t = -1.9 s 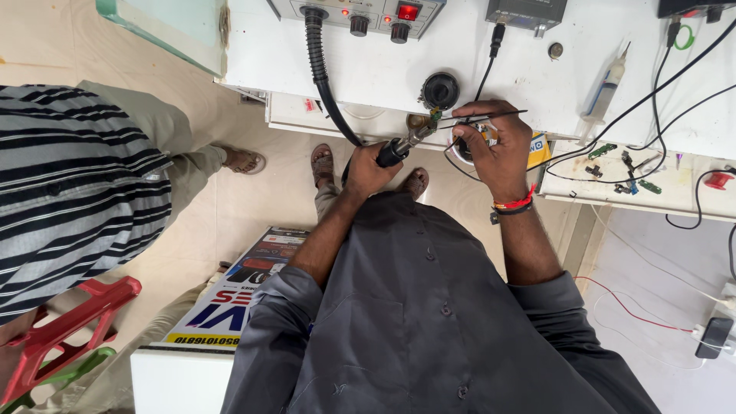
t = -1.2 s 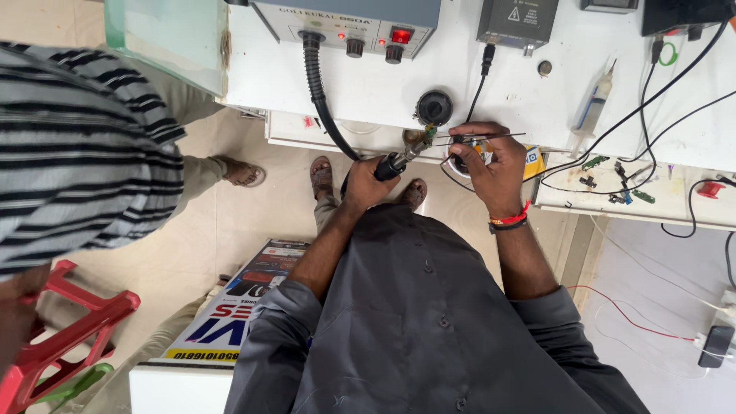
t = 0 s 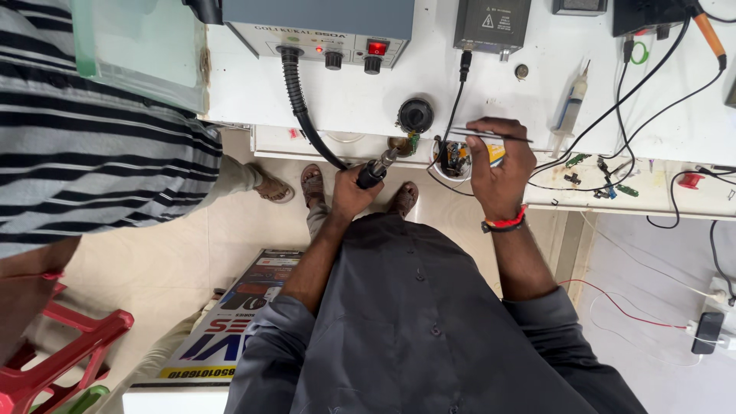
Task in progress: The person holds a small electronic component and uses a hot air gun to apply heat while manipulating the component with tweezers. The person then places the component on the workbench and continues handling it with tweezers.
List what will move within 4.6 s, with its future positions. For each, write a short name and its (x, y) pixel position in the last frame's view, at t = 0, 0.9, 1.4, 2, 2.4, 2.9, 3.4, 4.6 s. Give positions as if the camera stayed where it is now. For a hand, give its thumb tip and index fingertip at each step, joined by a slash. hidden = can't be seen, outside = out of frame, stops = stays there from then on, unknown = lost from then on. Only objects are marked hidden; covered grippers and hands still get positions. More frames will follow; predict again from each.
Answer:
black tweezers: (491, 135) (490, 138) (487, 145) (513, 148) (500, 138) (486, 145) (484, 141) (492, 137)
right hand: (470, 135)/(477, 128) (471, 140)/(477, 131) (470, 149)/(478, 138) (487, 145)/(502, 141) (473, 140)/(486, 133) (464, 150)/(471, 135) (465, 144)/(472, 132) (473, 138)/(481, 129)

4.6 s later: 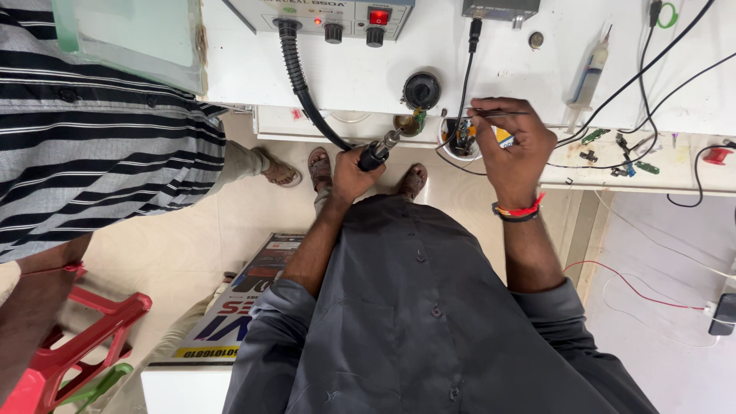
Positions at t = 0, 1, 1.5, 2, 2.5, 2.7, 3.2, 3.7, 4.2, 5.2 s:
black tweezers: (497, 113) (498, 126) (504, 125) (507, 122) (500, 150) (508, 136) (494, 122) (503, 122) (501, 126) (505, 119)
right hand: (477, 114)/(485, 104) (482, 126)/(487, 114) (487, 127)/(491, 118) (489, 124)/(495, 115) (482, 159)/(491, 142) (486, 146)/(497, 132) (473, 125)/(487, 113) (484, 124)/(495, 121) (479, 134)/(492, 119) (481, 124)/(492, 118)

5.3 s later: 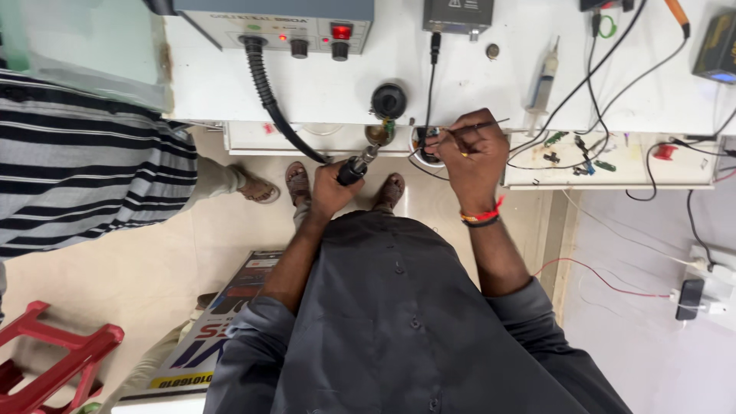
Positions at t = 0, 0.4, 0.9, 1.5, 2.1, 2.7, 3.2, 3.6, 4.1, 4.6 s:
black tweezers: (468, 128) (465, 125) (460, 124) (457, 124) (458, 126) (443, 134) (430, 132) (430, 130) (428, 129) (471, 115)
tiny metal electronic component: (412, 121) (412, 121) (412, 121) (413, 120) (416, 121) (395, 138) (388, 141) hidden hidden hidden
right hand: (445, 132)/(457, 128) (440, 133)/(441, 124) (434, 135)/(432, 126) (434, 131)/(431, 124) (434, 130)/(438, 116) (422, 141)/(421, 131) (413, 143)/(412, 133) (411, 144)/(411, 134) (410, 142)/(409, 131) (445, 123)/(450, 113)

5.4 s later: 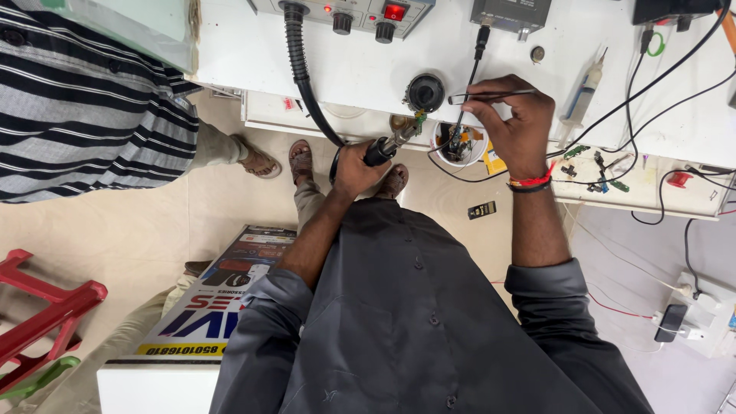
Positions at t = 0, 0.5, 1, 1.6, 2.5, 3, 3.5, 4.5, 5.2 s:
black tweezers: (495, 94) (471, 127) (466, 126) (465, 127) (472, 122) (475, 119) stops
tiny metal electronic component: (451, 100) (423, 129) stops
right hand: (465, 103)/(473, 90) (443, 132)/(449, 123) (439, 133)/(444, 124) (438, 133)/(444, 122) (447, 128)/(450, 118) (453, 125)/(452, 116) (453, 128)/(456, 138) (457, 126)/(458, 116) (454, 128)/(457, 120)

